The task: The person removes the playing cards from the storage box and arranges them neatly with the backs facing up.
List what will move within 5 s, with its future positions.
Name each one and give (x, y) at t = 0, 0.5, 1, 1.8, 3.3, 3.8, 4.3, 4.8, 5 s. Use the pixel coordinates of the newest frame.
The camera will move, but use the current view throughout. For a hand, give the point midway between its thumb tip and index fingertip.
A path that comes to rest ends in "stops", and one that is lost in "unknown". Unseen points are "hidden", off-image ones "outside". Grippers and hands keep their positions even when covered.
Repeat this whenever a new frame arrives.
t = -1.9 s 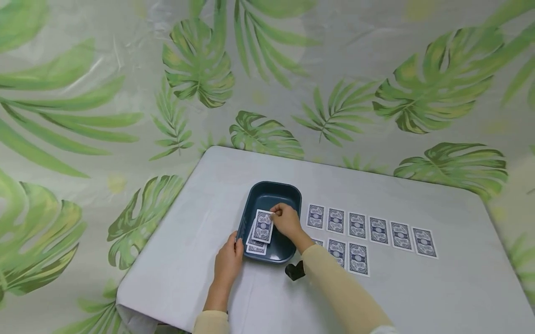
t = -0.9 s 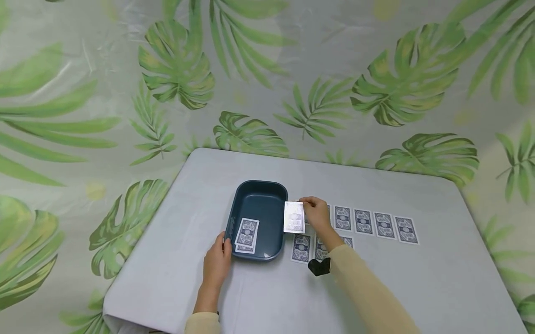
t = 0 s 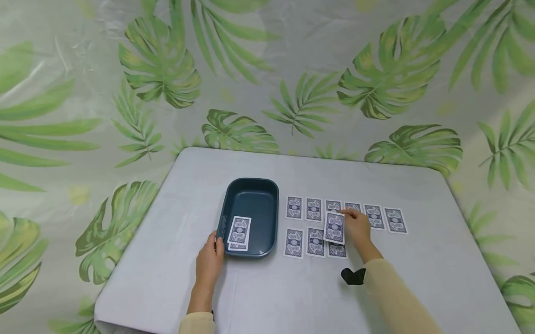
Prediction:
blue-backed playing card: (334, 227) (357, 238) (358, 242) hidden (358, 248) stops
blue-backed playing card: (240, 230) (240, 230) (240, 230) (240, 230) (240, 230) (237, 230) (238, 229) (244, 221) (252, 217)
right hand: (348, 212) (368, 224) (370, 229) (344, 211) (249, 210) (245, 222) (247, 222) (251, 206) (258, 201)

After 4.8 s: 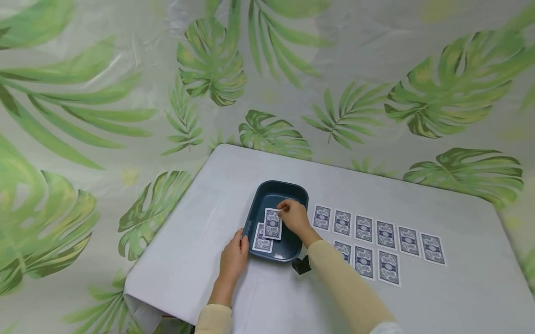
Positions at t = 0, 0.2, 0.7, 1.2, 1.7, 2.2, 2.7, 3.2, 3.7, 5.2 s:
blue-backed playing card: (273, 224) (281, 220) (310, 219) (332, 228) (363, 242) (394, 257) (415, 269) (416, 271) (415, 272) (413, 274)
right hand: (282, 210) (289, 205) (321, 203) (341, 212) (375, 225) (407, 241) (430, 255) (434, 257) (436, 257) (308, 201)

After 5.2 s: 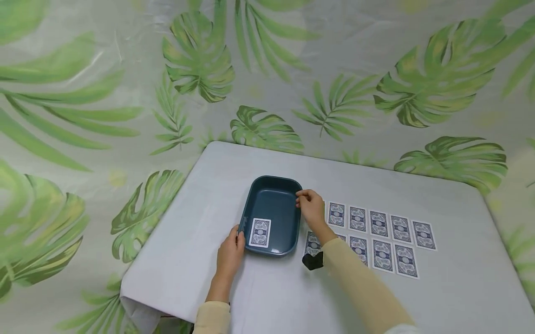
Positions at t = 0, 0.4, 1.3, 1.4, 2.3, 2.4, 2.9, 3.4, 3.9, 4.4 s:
blue-backed playing card: (260, 232) (260, 232) (259, 233) (260, 233) (265, 218) (274, 214) (312, 214) (343, 221) (373, 230) (413, 242)
right hand: (303, 195) (285, 199) (268, 226) (268, 227) (277, 206) (284, 201) (321, 198) (354, 205) (384, 215) (427, 230)

